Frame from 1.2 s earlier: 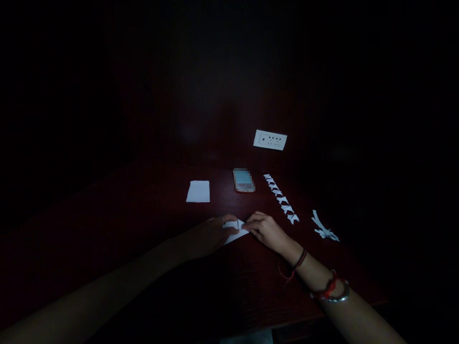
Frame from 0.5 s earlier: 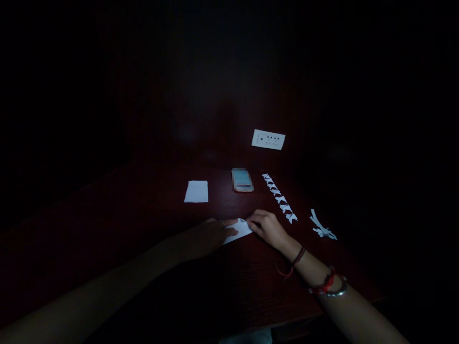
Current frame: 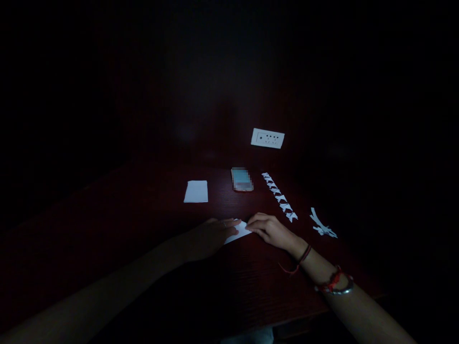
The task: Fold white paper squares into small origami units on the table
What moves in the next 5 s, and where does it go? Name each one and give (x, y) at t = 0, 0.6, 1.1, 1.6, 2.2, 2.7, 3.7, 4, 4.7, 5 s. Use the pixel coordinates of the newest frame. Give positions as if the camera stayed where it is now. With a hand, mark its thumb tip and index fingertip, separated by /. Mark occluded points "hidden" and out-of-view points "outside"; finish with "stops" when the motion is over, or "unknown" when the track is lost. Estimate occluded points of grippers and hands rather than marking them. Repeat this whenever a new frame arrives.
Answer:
folded white paper: (240, 230) (240, 230) (237, 225) (235, 216) (241, 219) (240, 220) (238, 221) (242, 225) (243, 228) (243, 230)
left hand: (226, 239)/(240, 234) (225, 239)/(240, 233) (230, 230)/(238, 212) (229, 217)/(233, 208) (232, 228)/(236, 222) (232, 227)/(237, 222) (226, 222)/(236, 205) (230, 228)/(245, 217) (230, 234)/(246, 229) (230, 237)/(247, 230)
right hand: (254, 230)/(245, 233) (254, 231)/(248, 232) (253, 229)/(246, 223) (255, 212)/(249, 209) (254, 216)/(250, 213) (252, 222)/(247, 221) (254, 227)/(247, 226) (254, 228)/(247, 228) stops

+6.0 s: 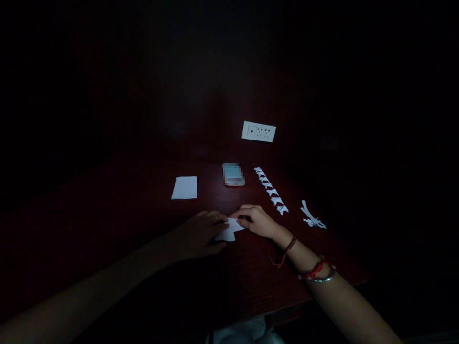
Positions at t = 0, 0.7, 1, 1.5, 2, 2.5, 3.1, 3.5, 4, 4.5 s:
folded white paper: (229, 229) (230, 228) (231, 229) (229, 229) (227, 229) (231, 229) (228, 219) (221, 239) (221, 238) (222, 242)
left hand: (225, 245)/(233, 228) (225, 244)/(233, 228) (223, 246)/(232, 229) (210, 249)/(226, 239) unknown
right hand: (240, 221)/(231, 218) (239, 221)/(228, 214) (240, 221)/(229, 220) (241, 221)/(230, 218) (240, 222)/(231, 218) (242, 228)/(239, 210) (241, 218)/(238, 219) (236, 239)/(235, 242) (244, 238)/(230, 238) (242, 239)/(233, 235)

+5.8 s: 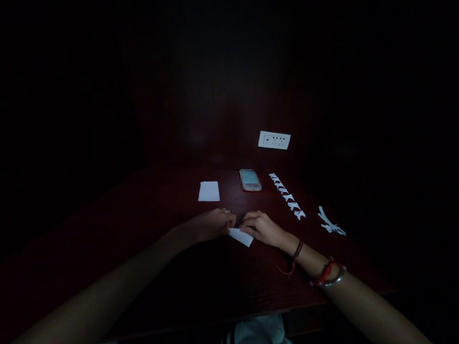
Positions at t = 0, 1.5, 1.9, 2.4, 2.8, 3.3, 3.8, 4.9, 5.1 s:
folded white paper: (242, 236) (244, 242) (245, 225) (244, 221) (242, 215) (246, 207) (245, 209) (240, 215) (244, 213)
left hand: (230, 230)/(232, 230) (231, 234)/(229, 234) (232, 216)/(234, 218) (234, 214)/(236, 216) (233, 213)/(236, 215) (222, 206)/(223, 207) (234, 221)/(236, 215) (235, 215)/(236, 217) (224, 209)/(226, 210)
right hand: (243, 231)/(239, 231) (243, 231)/(240, 235) (244, 218)/(241, 219) (250, 216)/(249, 218) (251, 215)/(248, 214) (255, 216)/(255, 217) (255, 216)/(250, 215) (247, 217)/(245, 216) (253, 214)/(251, 216)

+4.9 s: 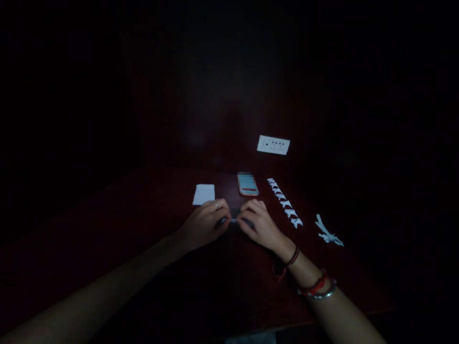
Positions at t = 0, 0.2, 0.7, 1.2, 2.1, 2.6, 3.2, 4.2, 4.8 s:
folded white paper: (233, 221) (238, 218) (247, 236) (250, 233) (243, 240) (245, 239) (247, 239) (244, 238) (254, 244)
small white paper strip: hidden hidden hidden hidden hidden hidden (245, 224) (250, 224) (310, 224)
left hand: (228, 220)/(230, 222) (218, 213)/(219, 214) (227, 219)/(229, 219) (236, 228)/(235, 225) (236, 238)/(241, 237) (238, 237)/(243, 231) (239, 237)/(246, 229) (237, 236)/(244, 227) (257, 232)/(260, 223)
right hand: (241, 223)/(238, 222) (247, 220)/(245, 221) (244, 224)/(244, 222) (246, 224)/(242, 220) (244, 221)/(243, 222) (242, 219)/(245, 220) (247, 219)/(249, 222) (251, 224)/(254, 227) (310, 223)/(313, 227)

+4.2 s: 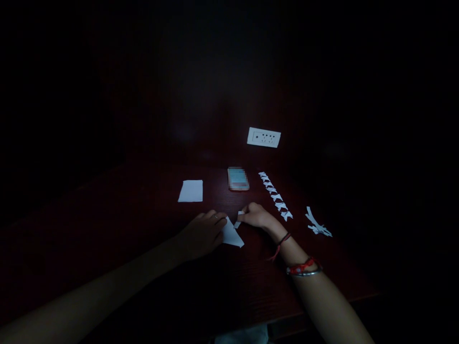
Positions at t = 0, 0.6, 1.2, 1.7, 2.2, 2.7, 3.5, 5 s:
folded white paper: (231, 235) (241, 241) (239, 240) (227, 224) (221, 226) (221, 229) (220, 232) (225, 222)
small white paper strip: (239, 220) (301, 216) hidden hidden hidden hidden hidden hidden
left hand: (223, 233)/(231, 223) (244, 227)/(249, 218) (252, 238)/(259, 222) (216, 224)/(221, 228) (215, 219)/(215, 224) (215, 217)/(216, 227) (216, 219)/(217, 227) (220, 236)/(223, 225)
right hand: (239, 220)/(243, 222) (300, 215)/(304, 219) (299, 225)/(296, 224) (231, 237)/(227, 227) (231, 214)/(230, 203) (235, 213)/(231, 211) (236, 215)/(231, 215) (240, 213)/(238, 216)

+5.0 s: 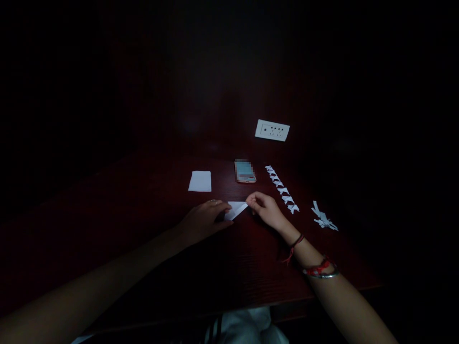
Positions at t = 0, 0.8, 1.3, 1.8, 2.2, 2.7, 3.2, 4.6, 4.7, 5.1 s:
folded white paper: (235, 209) (229, 212) (228, 212) (227, 211) (230, 210) (230, 213) (235, 221) (238, 218) (237, 218) (234, 220)
left hand: (231, 222)/(233, 212) (226, 204)/(228, 205) (226, 204)/(226, 206) (224, 202)/(225, 204) (226, 202)/(226, 205) (227, 205)/(227, 206) (232, 225)/(230, 218) (234, 224)/(233, 213) (232, 223)/(234, 212) (221, 216)/(228, 210)
right hand: (250, 202)/(248, 204) (249, 202)/(248, 205) (246, 208)/(244, 208) (243, 210)/(245, 208) (242, 206)/(248, 200) (242, 214)/(240, 202) (243, 212)/(239, 213) (246, 215)/(243, 217) (246, 215)/(244, 218) (245, 218)/(240, 218)

